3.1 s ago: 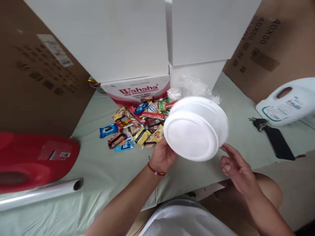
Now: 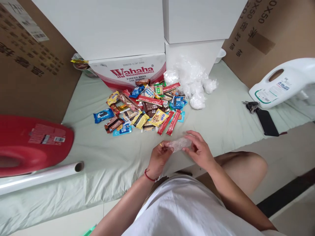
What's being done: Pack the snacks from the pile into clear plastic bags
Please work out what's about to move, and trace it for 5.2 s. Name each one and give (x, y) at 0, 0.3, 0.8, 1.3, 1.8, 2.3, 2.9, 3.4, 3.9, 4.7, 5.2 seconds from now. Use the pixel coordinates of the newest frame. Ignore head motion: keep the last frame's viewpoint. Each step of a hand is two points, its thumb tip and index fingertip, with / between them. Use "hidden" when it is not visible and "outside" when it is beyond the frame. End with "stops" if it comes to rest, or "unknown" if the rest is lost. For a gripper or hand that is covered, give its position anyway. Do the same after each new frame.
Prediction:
clear plastic wrap piece: (178, 144) (175, 150) (179, 147) (174, 147) (173, 158) (170, 154) (177, 152) (186, 146) (181, 150) (177, 155) (170, 152)
left hand: (174, 148)/(171, 147) (170, 144)/(170, 151) (175, 146)/(173, 150) (162, 141)/(162, 146) (170, 144)/(168, 147) (166, 142)/(164, 147) (167, 147)/(165, 152) (169, 153)/(172, 160) (175, 145)/(175, 146) (176, 147)/(177, 148) (162, 143)/(161, 144)
right hand: (185, 147)/(184, 139) (183, 148)/(177, 148) (187, 150)/(182, 149) (192, 149)/(190, 146) (179, 147)/(173, 140) (176, 151)/(174, 148) (188, 136)/(191, 135) (193, 133)/(192, 125) (193, 131)/(194, 126) (173, 144)/(174, 144) (185, 136)/(186, 137)

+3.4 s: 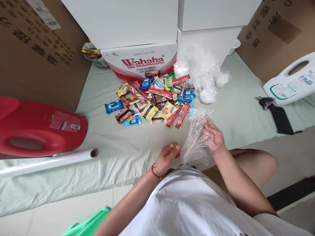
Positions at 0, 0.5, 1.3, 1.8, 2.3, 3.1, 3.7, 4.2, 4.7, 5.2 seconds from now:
clear plastic wrap piece: (196, 139) (191, 143) (187, 147) (179, 144) (177, 140) (175, 138) (180, 138) (179, 144) (181, 139) (180, 140)
left hand: (179, 144)/(182, 152) (187, 137)/(185, 138) (186, 139)/(187, 140) (172, 135)/(171, 136) (156, 142)/(154, 143) (157, 142)/(154, 141) (168, 142)/(173, 141) (169, 150)/(174, 147) (160, 151)/(168, 144) (151, 165)/(161, 157)
right hand: (204, 126)/(203, 118) (204, 124)/(204, 120) (184, 135)/(184, 136) (196, 128)/(196, 130) (204, 132)/(204, 134) (195, 121)/(198, 123) (200, 122)/(203, 113) (190, 137)/(185, 127) (204, 131)/(201, 130) (214, 142)/(210, 146)

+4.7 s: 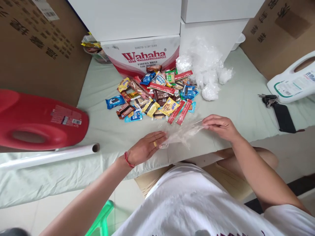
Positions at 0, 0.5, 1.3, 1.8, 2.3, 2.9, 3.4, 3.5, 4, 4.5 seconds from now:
clear plastic wrap piece: (183, 135) (182, 137) (178, 142) (186, 144) stops
pair of red snack sticks: (180, 111) (180, 111) (180, 111) (180, 111) (179, 112) (177, 116) (187, 120) (175, 135) (174, 137) (175, 138)
left hand: (161, 147)/(169, 141) (152, 161)/(163, 153) (154, 137)/(160, 135) (167, 135)/(167, 125) (169, 141)/(169, 129) (168, 140)/(169, 129) (167, 134)/(168, 123) (165, 133)/(167, 122) (162, 132)/(166, 123) (162, 132)/(165, 124)
right hand: (206, 128)/(203, 126) (216, 139)/(212, 143) (175, 177)/(166, 174) (197, 132)/(192, 129) (186, 111)/(183, 112) (183, 116)/(180, 112) (191, 126)/(194, 123) (185, 139)/(186, 135) (179, 143)/(175, 135) (166, 93)/(167, 88)

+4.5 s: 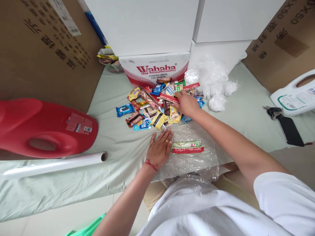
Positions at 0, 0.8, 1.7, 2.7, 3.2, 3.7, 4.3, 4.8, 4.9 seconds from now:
red snack stick: (169, 98) (187, 146) stops
red snack stick: (191, 87) (191, 87) (191, 140) (185, 142) stops
red snack stick: hidden (151, 95) (151, 95) (151, 95) (152, 93) (144, 97) (184, 138) (184, 142) (185, 142)
right hand: (176, 104)/(176, 99) (192, 131)/(189, 127) (199, 143)/(194, 140) (155, 102)/(153, 100) (153, 100)/(155, 97) (147, 105)/(147, 103) (188, 145)/(185, 140) (190, 155)/(184, 143) (195, 160)/(187, 145)

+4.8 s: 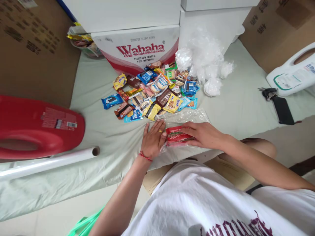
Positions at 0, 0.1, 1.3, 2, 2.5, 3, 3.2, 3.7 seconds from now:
left hand: (165, 133)/(167, 123) (165, 133)/(167, 123) (168, 156)/(167, 150) (152, 135)/(151, 142) (178, 138)/(183, 131) (176, 137)/(181, 131) (175, 137)/(179, 130) (160, 128)/(150, 120)
right hand: (185, 142)/(178, 131) (189, 146)/(181, 132) (186, 127)/(188, 130) (188, 125)/(196, 129) (191, 124)/(197, 128) (176, 117)/(175, 114) (177, 117)/(177, 118) (179, 128)/(176, 127)

